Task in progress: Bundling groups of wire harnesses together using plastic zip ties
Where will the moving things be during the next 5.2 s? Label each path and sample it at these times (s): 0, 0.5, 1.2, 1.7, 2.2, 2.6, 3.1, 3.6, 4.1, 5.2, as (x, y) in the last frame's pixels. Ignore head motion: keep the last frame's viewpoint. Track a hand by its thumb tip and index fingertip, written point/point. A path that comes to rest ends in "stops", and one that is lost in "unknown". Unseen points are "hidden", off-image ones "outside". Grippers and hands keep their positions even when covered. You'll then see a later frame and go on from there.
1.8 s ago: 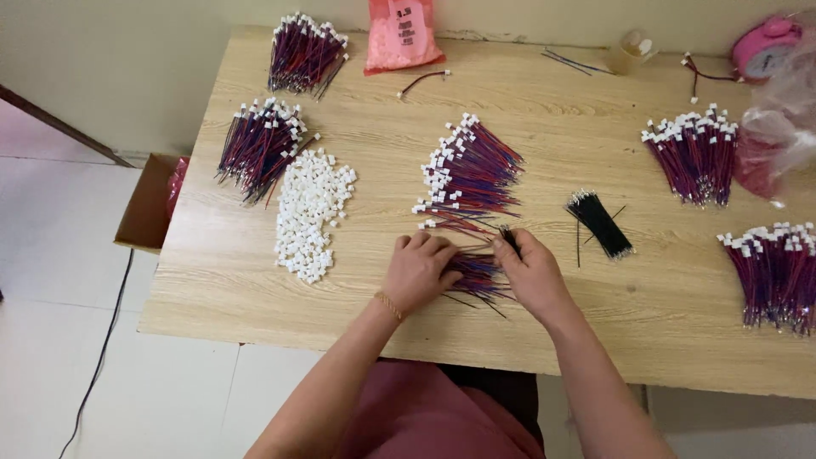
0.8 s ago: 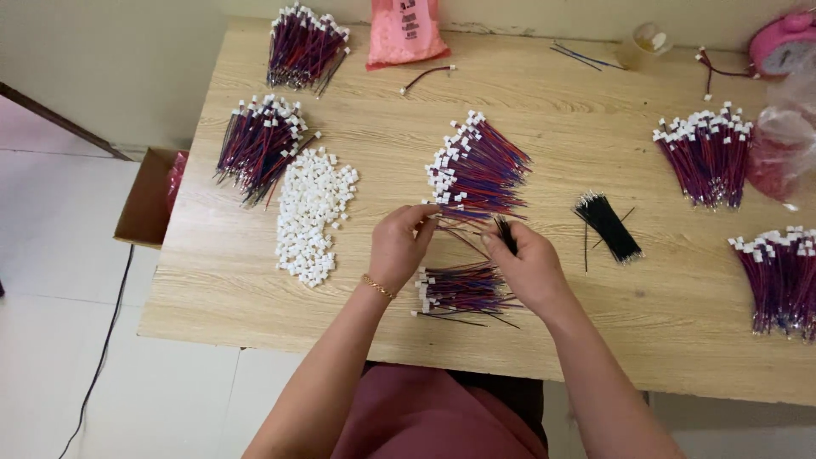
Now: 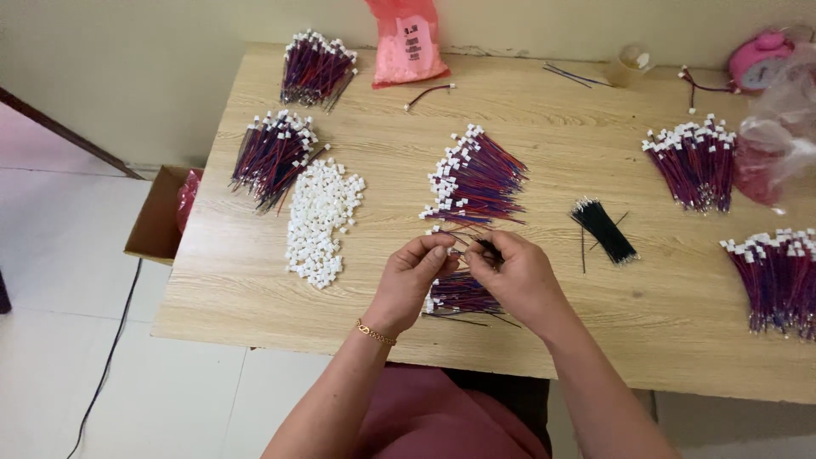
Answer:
bunch of black wires: (490, 249) (487, 256) (537, 232) (517, 247) (494, 254) (503, 253) (495, 259) (494, 254) (492, 258) (513, 228)
red and blue wire harness with white connector: hidden hidden (468, 235) (465, 233) (463, 253) (468, 261) (465, 264) (464, 263) (462, 267) (461, 259)
left hand: (442, 249)/(450, 242) (449, 254)/(457, 247) (431, 251)/(431, 241) (435, 237)/(432, 230) (457, 246)/(459, 238) (459, 251)/(465, 246) (451, 253)/(459, 246) (451, 254)/(460, 247) (451, 256)/(459, 250) (437, 251)/(438, 246)
right hand: (468, 255)/(475, 250) (469, 259)/(474, 253) (530, 233)/(522, 237) (501, 247)/(502, 248) (472, 249)/(474, 246) (479, 256)/(481, 250) (475, 262)/(478, 255) (477, 257)/(481, 257) (472, 259)/(477, 258) (499, 227)/(496, 235)

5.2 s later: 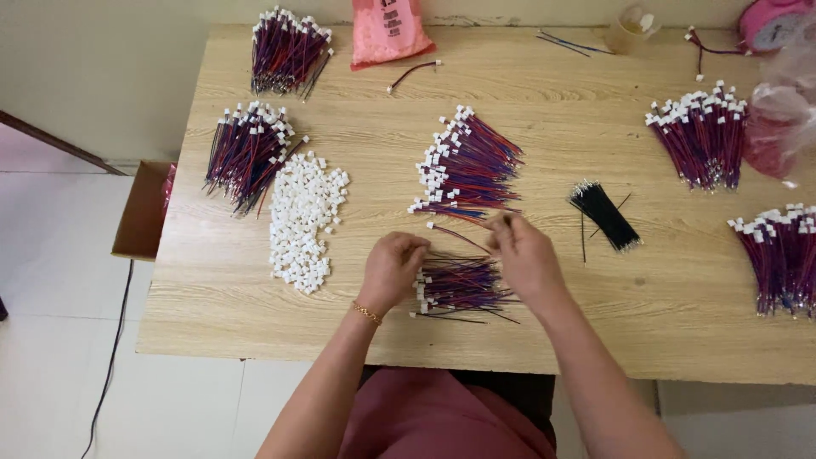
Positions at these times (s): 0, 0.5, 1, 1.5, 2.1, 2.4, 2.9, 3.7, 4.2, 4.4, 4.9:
bunch of black wires: (506, 224) (489, 243) (473, 260) (468, 251) (469, 251) (468, 257) (491, 236) (494, 225) (491, 236) (488, 239) (474, 255)
red and blue wire harness with white connector: (458, 236) (452, 236) (448, 267) (437, 268) (440, 274) (444, 275) (454, 263) hidden hidden hidden hidden
red and blue wire harness with white connector: hidden hidden hidden hidden (448, 218) (448, 218) (448, 218) (453, 213) (445, 217) (445, 228) (444, 255)
left hand: (427, 248)/(428, 243) (433, 233)/(431, 226) (445, 258)/(445, 247) (426, 256)/(435, 248) (431, 257)/(440, 248) (435, 258)/(442, 250) (430, 258)/(435, 252) (428, 211)/(427, 207) (421, 218)/(422, 211) (423, 228)/(429, 223) (441, 255)/(444, 245)
right hand: (491, 224)/(488, 231) (474, 247)/(473, 241) (452, 260)/(452, 256) (448, 262)/(455, 254) (452, 261)/(459, 250) (453, 262)/(458, 252) (480, 234)/(475, 239) (481, 226)/(479, 229) (476, 240)/(475, 237) (471, 240)/(470, 238) (455, 259)/(456, 248)

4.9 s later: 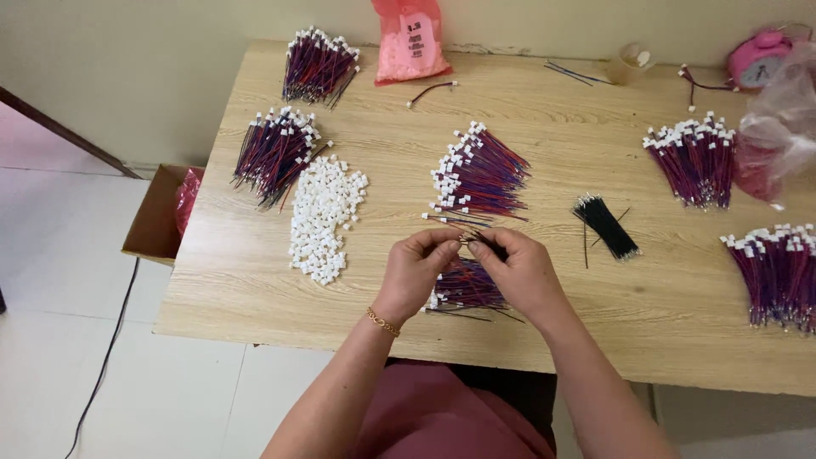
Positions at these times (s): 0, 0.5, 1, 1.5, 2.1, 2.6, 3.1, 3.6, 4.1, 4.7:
bunch of black wires: (490, 245) (488, 247) (493, 243) (484, 248) (477, 247) (497, 225) (483, 252) (482, 253) (494, 243) (483, 243)
red and blue wire harness with white connector: (464, 240) (461, 254) (457, 251) (461, 271) (462, 265) (465, 243) (462, 259) (461, 261) (459, 256) (459, 254)
right hand: (472, 247)/(473, 238) (472, 255)/(474, 246) (476, 249)/(481, 240) (469, 256)/(474, 246) (463, 247)/(468, 241) (493, 230)/(487, 233) (474, 256)/(470, 255) (472, 259)/(466, 252) (477, 249)/(477, 242) (469, 247)/(470, 238)

